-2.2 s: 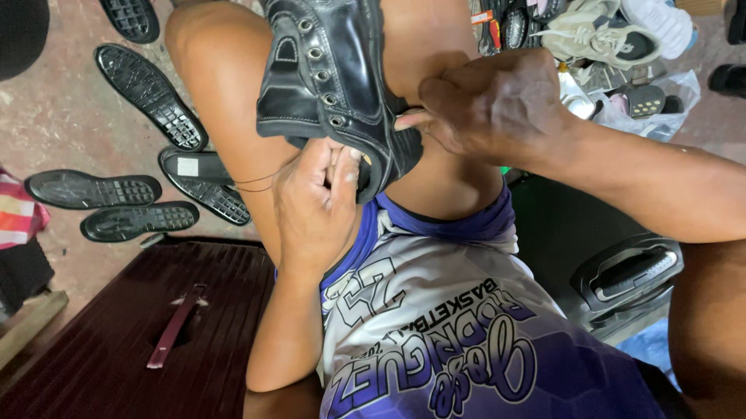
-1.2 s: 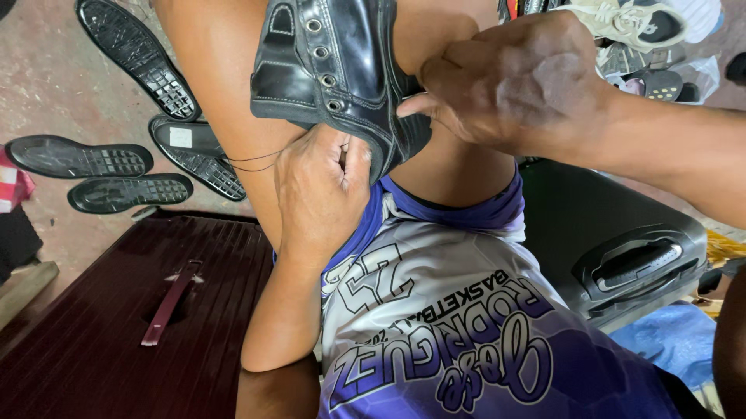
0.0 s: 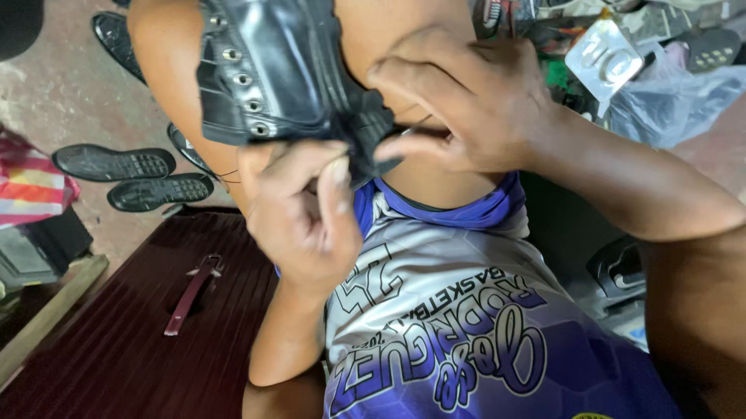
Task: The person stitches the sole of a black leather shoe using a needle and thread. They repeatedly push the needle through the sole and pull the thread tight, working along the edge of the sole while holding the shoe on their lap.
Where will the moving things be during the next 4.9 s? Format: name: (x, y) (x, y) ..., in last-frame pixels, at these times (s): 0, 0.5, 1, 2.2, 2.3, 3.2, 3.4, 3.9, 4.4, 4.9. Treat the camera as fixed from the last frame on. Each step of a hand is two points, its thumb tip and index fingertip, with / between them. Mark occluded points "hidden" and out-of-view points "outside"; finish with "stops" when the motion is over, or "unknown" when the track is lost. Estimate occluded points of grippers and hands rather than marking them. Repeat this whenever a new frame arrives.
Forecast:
black leather shoe: (291, 76) (283, 70) (264, 77) (287, 83) (286, 86) (297, 92) (289, 89) (272, 69) (293, 93) (279, 126)
stitching awl needle with yellowish handle: (434, 132) (430, 140) hidden (398, 122) (399, 121) (449, 120) (426, 118) (368, 113) (506, 61) (503, 35)
black thread: (408, 126) (390, 148) (399, 62) (257, 166) (253, 166) (218, 173) (217, 174) (407, 34) (417, 26) (424, 24)
left hand: (335, 157)/(322, 142) (390, 160)/(339, 61) (391, 153)/(291, 76) (176, 177)/(175, 213) (186, 182)/(187, 195) (308, 153)/(261, 102) (309, 143)/(261, 94) (288, 120)/(244, 83) (340, 136)/(308, 100) (274, 180)/(289, 171)
right hand: (391, 158)/(400, 96) (401, 159)/(409, 138) unknown

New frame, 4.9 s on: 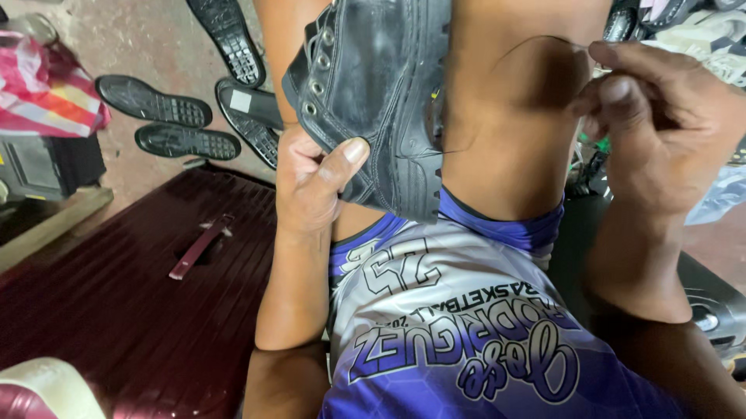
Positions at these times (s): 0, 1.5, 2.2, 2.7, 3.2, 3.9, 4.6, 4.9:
black leather shoe: (375, 99) (409, 99) (419, 78) (465, 88) (456, 80) (406, 85) (409, 87) (414, 90)
stitching awl needle with yellowish handle: (606, 68) (468, 144) (519, 128) (555, 116) (556, 113) (472, 123) (522, 106) (595, 117)
black thread: (530, 42) (536, 40) (536, 40) (536, 40) (324, 117) (306, 126) (492, 110) (514, 114)
left hand: (355, 147)/(368, 143) (417, 148)/(405, 161) (441, 142)/(421, 155) (254, 163)/(247, 164) (358, 187)/(367, 192) (405, 140)/(402, 168) (415, 142)/(405, 153) (399, 175)/(383, 166)
right hand: (618, 83)/(607, 65) (488, 155)/(469, 136) (464, 133)/(473, 133) (519, 119)/(523, 113) (524, 115)/(519, 107) (471, 127)/(470, 115) (502, 128)/(561, 108) (564, 116)/(604, 111)

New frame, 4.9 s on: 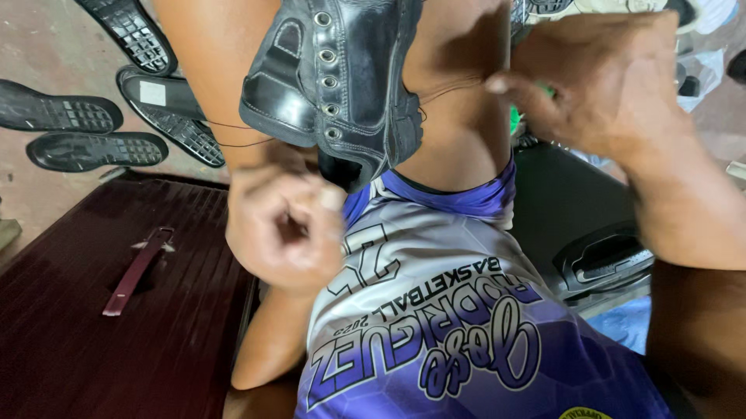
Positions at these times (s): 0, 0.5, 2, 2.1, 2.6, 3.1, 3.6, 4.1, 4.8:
black leather shoe: (340, 81) (338, 69) (317, 72) (315, 72) (344, 77) (337, 89) (343, 77) (337, 90) (338, 83)
stitching awl needle with yellowish handle: (525, 86) hidden hidden hidden (492, 113) (431, 130) (433, 122) (485, 148) (494, 112)
black thread: (449, 88) (434, 118) (447, 69) (446, 68) (444, 103) (240, 124) (254, 137) (449, 66) (250, 126)
left hand: (340, 175)/(321, 169) (424, 130)/(424, 115) (404, 170)/(370, 88) (404, 171)/(364, 90) (301, 184)/(312, 163) (255, 153)/(240, 214) (347, 150)/(336, 132) (340, 140)/(337, 141) (347, 141)/(339, 140)
right hand: (496, 89)/(533, 79) (445, 139)/(475, 116) (623, 55)/(639, 24) (595, 65)/(606, 31) (495, 116)/(477, 46) (358, 163)/(405, 77) (367, 153)/(416, 54) (407, 181)/(442, 68) (477, 77)/(477, 95)

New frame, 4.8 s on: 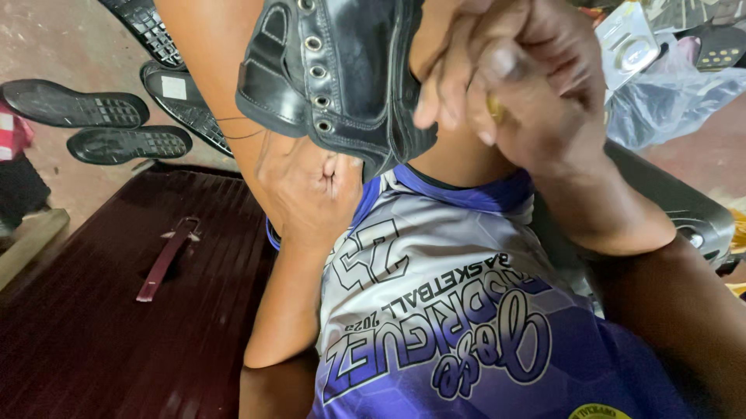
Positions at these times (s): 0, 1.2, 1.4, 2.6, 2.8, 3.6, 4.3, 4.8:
black leather shoe: (338, 76) (316, 88) (304, 110) (335, 80) (332, 73) (403, 79) (350, 81) (349, 80)
stitching awl needle with yellowish handle: (495, 107) (484, 135) (482, 139) hidden hidden (504, 83) (415, 109) (466, 92)
black thread: (242, 128) (393, 142) (417, 145) (485, 69) (485, 69) (260, 170) (231, 119) (235, 119)
left hand: (351, 135)/(343, 133) (335, 140)/(342, 143) (314, 160)/(323, 140) (382, 139)/(375, 126) (379, 137)/(368, 118) (353, 176)/(333, 173) (357, 144)/(352, 162) (349, 144)/(345, 155)
right hand: (475, 70)/(478, 88) (581, 63)/(555, 48) (460, 138)/(451, 115) (423, 136)/(396, 112) (394, 112)/(402, 108) (465, 84)/(476, 85) (418, 122)/(412, 113) (427, 136)/(420, 116)

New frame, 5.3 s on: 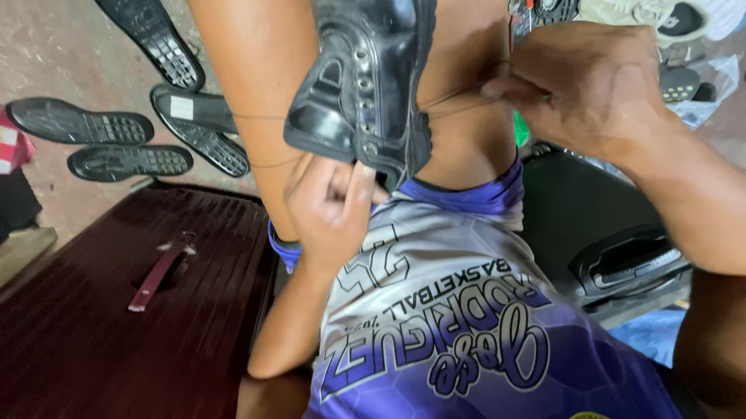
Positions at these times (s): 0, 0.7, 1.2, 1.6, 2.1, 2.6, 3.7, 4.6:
black leather shoe: (367, 84) (367, 62) (374, 45) (377, 36) (370, 51) (374, 76) (358, 91) (362, 93)
stitching awl needle with yellowish handle: (507, 88) hidden hidden outside (542, 38) (503, 109) (486, 130) (539, 97)
black thread: (452, 102) (448, 122) (507, 128) (470, 39) (474, 33) (463, 109) (449, 119) (467, 120)
left hand: (367, 160)/(366, 154) (418, 136)/(424, 121) (446, 151)/(450, 48) (471, 141)/(424, 25) (463, 133)/(419, 37) (374, 155)/(371, 150) (340, 156)/(327, 150) (364, 166)/(365, 145)
right hand: (498, 100)/(532, 89) (446, 178)/(473, 158) (601, 104)/(583, 112) outside (463, 113)/(456, 84) (463, 133)/(465, 65) (449, 179)/(454, 72) (497, 121)/(512, 111)

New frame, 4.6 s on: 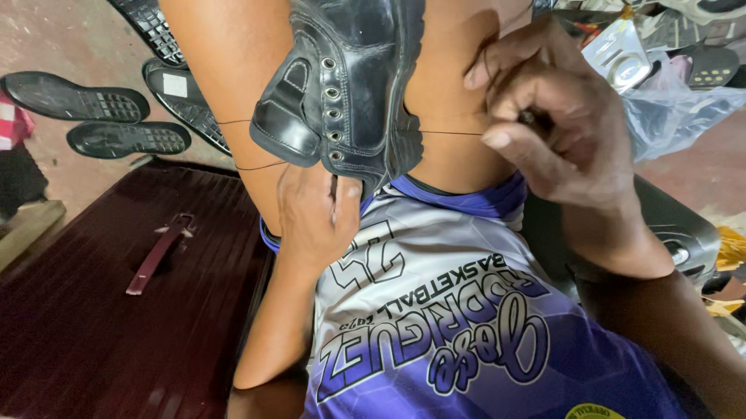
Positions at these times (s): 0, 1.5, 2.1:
black leather shoe: (347, 93) (364, 120) (364, 180)
stitching awl needle with yellowish handle: (527, 118) (666, 71) (570, 165)
black thread: (452, 133) (566, 136) (508, 174)
left hand: (348, 170)/(350, 149) (501, 25)/outside (425, 190)/(409, 110)
right hand: (479, 143)/(499, 127) (693, 80)/(635, 83) (563, 188)/(545, 194)

